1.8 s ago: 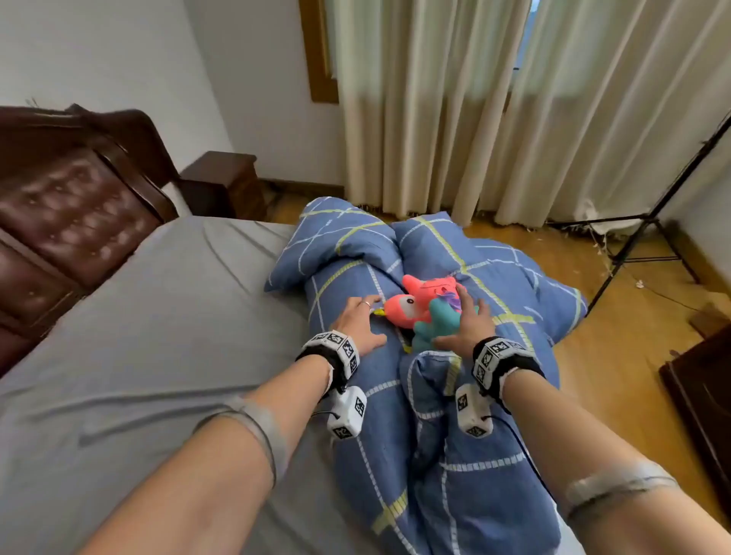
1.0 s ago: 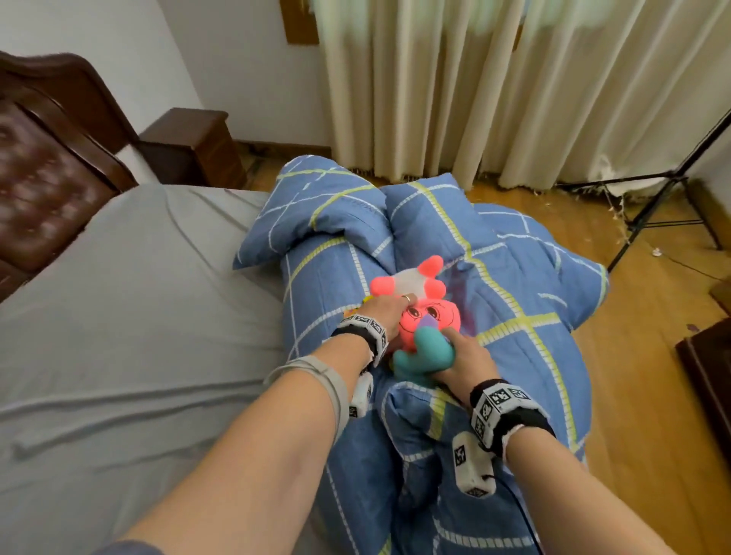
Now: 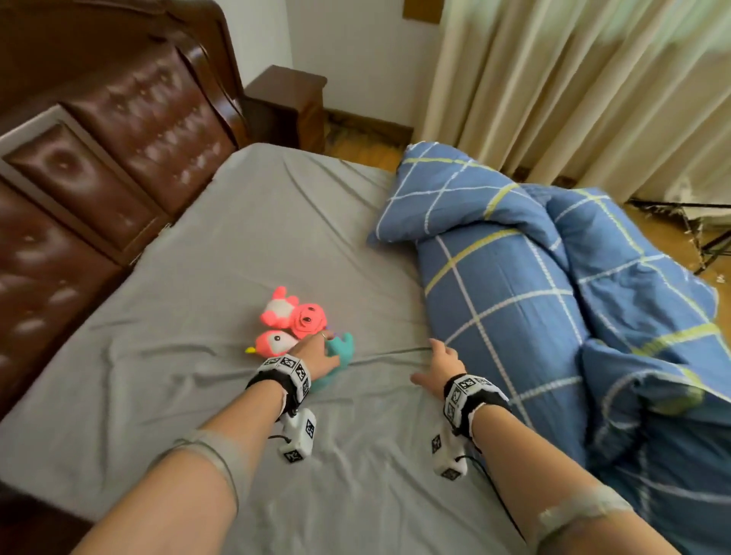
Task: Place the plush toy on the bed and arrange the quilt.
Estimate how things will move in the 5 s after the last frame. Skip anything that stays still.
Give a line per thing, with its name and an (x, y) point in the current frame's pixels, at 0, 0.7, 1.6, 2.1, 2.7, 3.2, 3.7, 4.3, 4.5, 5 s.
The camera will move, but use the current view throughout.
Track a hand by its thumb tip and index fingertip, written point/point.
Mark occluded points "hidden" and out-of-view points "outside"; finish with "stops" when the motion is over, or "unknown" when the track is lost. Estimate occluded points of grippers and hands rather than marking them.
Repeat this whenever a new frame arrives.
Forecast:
pink plush toys: (288, 324) (288, 324) (288, 324) (288, 324) (288, 324) (303, 333) (296, 344) (468, 292) (512, 271) (495, 265)
teal plush toy: (337, 352) (337, 352) (337, 352) (337, 352) (337, 352) (357, 378) (345, 375) (533, 340) (575, 308) (543, 314)
blue checked quilt: (560, 309) (546, 336) (547, 368) (528, 374) (532, 348) stops
left hand: (338, 363)/(335, 340) (656, 439)/(636, 390) (552, 402)/(545, 396) (438, 446)/(436, 424) (271, 402)/(280, 346) (290, 354)/(297, 312) (279, 347)/(279, 326) (495, 312)/(475, 292) (588, 284)/(533, 273) (543, 351)/(527, 318)
right hand: (413, 377)/(430, 341) outside (677, 500)/(689, 475) (535, 538)/(546, 520) (334, 435)/(366, 400) (333, 391)/(347, 372) (323, 393)/(325, 372) (546, 368)/(566, 345) (619, 327)/(643, 312) (576, 400)/(624, 410)

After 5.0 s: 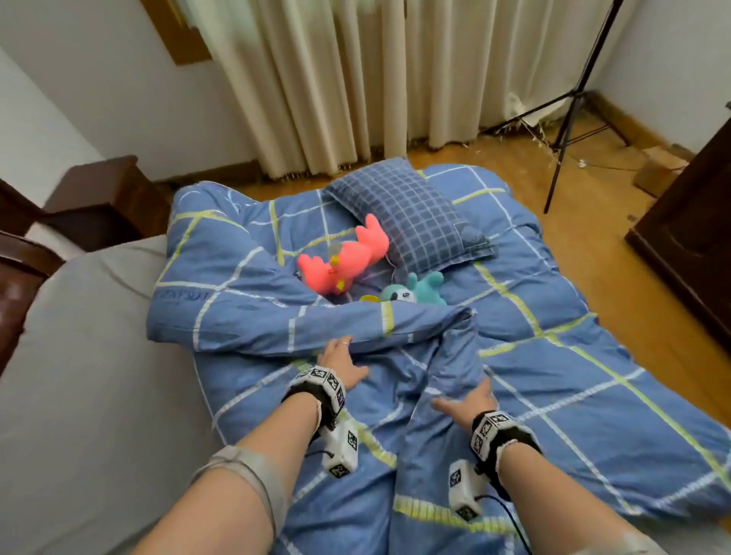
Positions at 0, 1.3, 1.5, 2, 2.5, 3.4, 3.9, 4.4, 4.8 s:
blue checked quilt: (423, 349) outside outside outside outside (356, 357) (356, 357) (356, 357) (480, 454)
left hand: (369, 371)/(347, 338) outside outside outside unknown
right hand: (429, 401)/(487, 378) outside outside outside unknown

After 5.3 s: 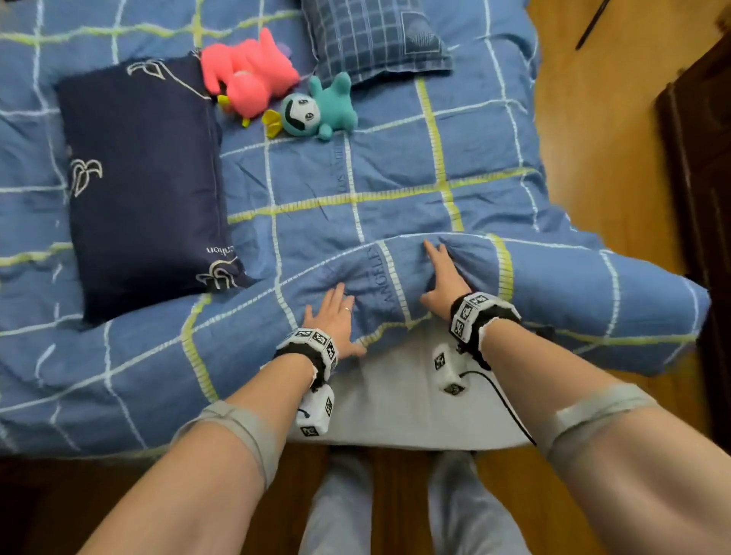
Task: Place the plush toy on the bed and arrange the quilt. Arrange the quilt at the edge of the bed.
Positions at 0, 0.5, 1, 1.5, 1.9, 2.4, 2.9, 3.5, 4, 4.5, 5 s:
blue checked quilt: (320, 217) (354, 244) (287, 268) (241, 446) (265, 209) stops
left hand: (367, 351)/(348, 294) (347, 314)/(352, 312) (351, 366)/(337, 368) outside/(316, 542) outside outside outside outside outside outside outside
right hand: (425, 297)/(430, 243) (414, 315)/(411, 295) (419, 352)/(433, 356) outside/(443, 544) outside outside outside outside outside outside outside

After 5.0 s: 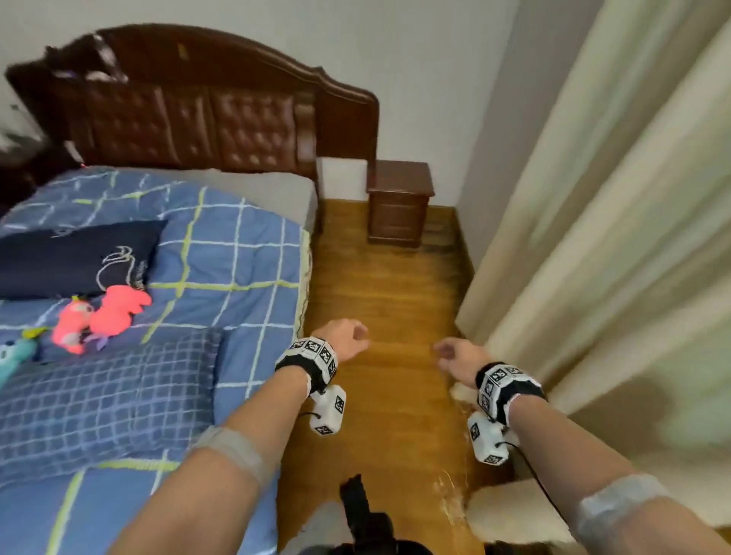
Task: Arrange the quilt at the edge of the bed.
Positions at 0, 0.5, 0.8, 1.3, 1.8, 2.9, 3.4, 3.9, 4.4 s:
blue checked quilt: (171, 309) (171, 309) (171, 309) (171, 309) (171, 309) (176, 266) (193, 214) (206, 201) (207, 194)
left hand: (372, 342)/(369, 332) (342, 235)/(337, 233) (331, 184)/(325, 184) (277, 154)/(264, 158) (268, 182)/(257, 194) (226, 206)/(229, 211) (269, 169)/(235, 171) (265, 146)/(261, 150) (266, 160)/(257, 165)
right hand: (437, 365)/(435, 350) (393, 244)/(388, 237) (371, 192)/(369, 192) (306, 153)/(299, 154) (277, 178)/(272, 183) (240, 208)/(240, 209) (254, 165)/(258, 166) (282, 149)/(262, 146) (268, 141)/(259, 142)

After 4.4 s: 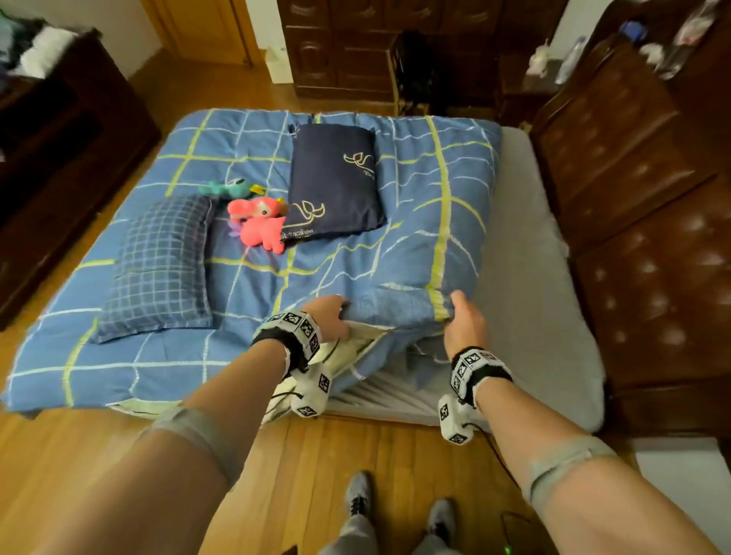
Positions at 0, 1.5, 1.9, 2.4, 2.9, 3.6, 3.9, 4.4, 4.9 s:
blue checked quilt: (297, 257) (365, 263) (423, 263) (473, 290) (375, 294) (375, 294) (375, 294) (375, 294) (294, 342)
left hand: (348, 327)/(344, 314) (482, 364)/(465, 367) (548, 386)/(530, 388) (614, 452)/(600, 452) (578, 480)/(563, 472) (188, 491)/(194, 477) (27, 534)/(35, 524) (146, 408)/(145, 388) (243, 401)/(250, 376)
right hand: (456, 321)/(446, 303) (565, 341)/(569, 344) (610, 373)/(636, 372) (687, 447)/(721, 465) (629, 471)/(630, 470) (281, 444)/(284, 423) (147, 467)/(159, 431) (208, 402)/(231, 371) (287, 406)/(293, 381)

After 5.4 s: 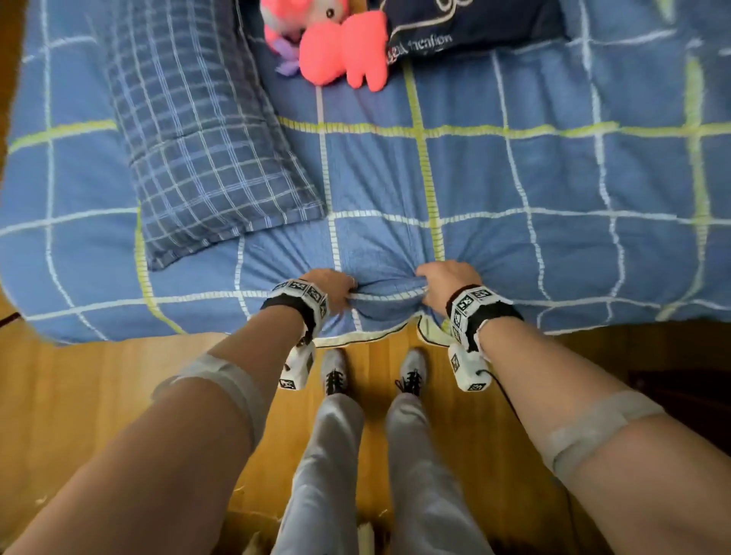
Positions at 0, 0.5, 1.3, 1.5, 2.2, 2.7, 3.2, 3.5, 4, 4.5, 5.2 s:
blue checked quilt: (400, 172) (411, 35) stops
left hand: (342, 299)/(348, 290) (330, 341)/(329, 312) outside outside outside outside outside outside outside outside outside
right hand: (434, 294)/(425, 292) (399, 377)/(403, 334) outside outside outside outside outside outside outside outside outside

